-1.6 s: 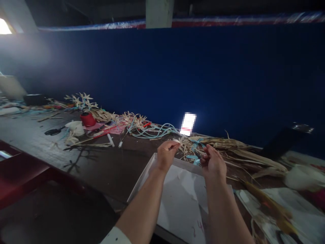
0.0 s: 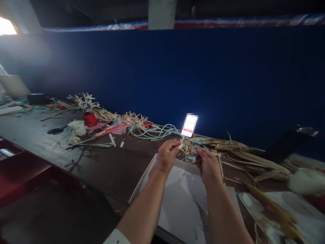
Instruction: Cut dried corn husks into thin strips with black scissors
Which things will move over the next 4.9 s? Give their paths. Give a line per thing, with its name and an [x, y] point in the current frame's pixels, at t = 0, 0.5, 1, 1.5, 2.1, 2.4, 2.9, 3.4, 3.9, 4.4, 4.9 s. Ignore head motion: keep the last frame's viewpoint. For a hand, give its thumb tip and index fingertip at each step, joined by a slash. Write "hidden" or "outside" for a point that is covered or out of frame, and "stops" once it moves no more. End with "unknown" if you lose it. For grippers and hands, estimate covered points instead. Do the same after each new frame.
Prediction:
small corn husk flower piece: [182, 144] [185, 147] [184, 148] [183, 146] [189, 151] [191, 152] [187, 150] [183, 147] [174, 140] stops
left hand: [180, 145]/[181, 143] [183, 146]/[183, 145] [182, 147]/[183, 146] [185, 147]/[183, 146] [189, 153]/[188, 151] [189, 153]/[189, 151] [185, 150]/[186, 149] [181, 146]/[182, 145] [173, 142]/[174, 140] stops
right hand: [197, 149]/[195, 147] [199, 147]/[193, 147] [190, 152]/[191, 155] [186, 152]/[186, 156] [195, 148]/[194, 150] [194, 148]/[195, 152] [197, 148]/[195, 147] [189, 156]/[191, 161] [189, 165]/[192, 173] [188, 173]/[184, 168] [180, 177]/[185, 176]

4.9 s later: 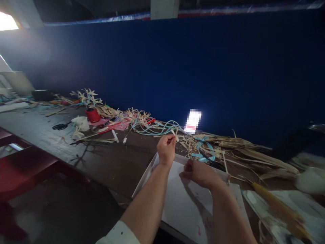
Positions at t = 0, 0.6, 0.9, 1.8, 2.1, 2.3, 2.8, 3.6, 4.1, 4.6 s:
small corn husk flower piece: [176, 135] [179, 137] [182, 139] [191, 145] [188, 143] [188, 141] [189, 145] [191, 145] [195, 148] [196, 147]
left hand: [176, 137]/[175, 136] [180, 139]/[179, 138] [187, 142]/[185, 142] [195, 149]/[190, 147] [190, 144]/[187, 143] [189, 144]/[186, 143] [192, 145]/[189, 146] [194, 146]/[191, 146] [196, 149]/[192, 149] [197, 150]/[195, 149]
right hand: [183, 174]/[188, 172] [190, 160]/[190, 160] [197, 151]/[196, 151] [199, 146]/[197, 144] [203, 142]/[201, 144] [214, 142]/[208, 145] [196, 145]/[196, 147] [200, 145]/[200, 147] stops

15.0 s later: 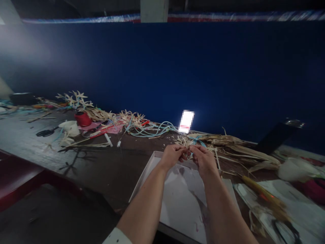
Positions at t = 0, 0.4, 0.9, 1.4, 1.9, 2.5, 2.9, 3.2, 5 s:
left hand: [190, 148]/[190, 151] [189, 148]/[190, 151] [188, 148]/[186, 147] [187, 147]/[185, 145] [188, 148]/[185, 145] [188, 147]/[187, 148] stops
right hand: [191, 146]/[191, 147] [191, 146]/[190, 146] [191, 146]/[191, 147] [191, 145]/[191, 147] [191, 145]/[191, 146] [191, 146]/[191, 147] [191, 146]/[190, 146] [191, 146]/[191, 147] [273, 204]/[284, 208]

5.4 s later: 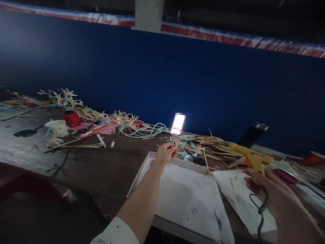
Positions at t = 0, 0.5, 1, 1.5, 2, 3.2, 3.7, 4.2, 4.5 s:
yellow hot glue gun: [252, 158] [208, 139] [195, 146] [193, 148] [193, 148] [213, 145] [244, 183] [242, 187] [242, 187]
left hand: [177, 146]/[178, 147] [173, 141]/[173, 144] [173, 141]/[173, 142] [173, 142]/[173, 142] stops
right hand: [247, 171]/[249, 167] [202, 149]/[205, 151] [190, 156]/[189, 154] [188, 157]/[188, 157] [189, 157]/[188, 158] [208, 153]/[208, 157] [242, 184]/[246, 188] [242, 167]/[242, 165] [186, 140]/[185, 141]

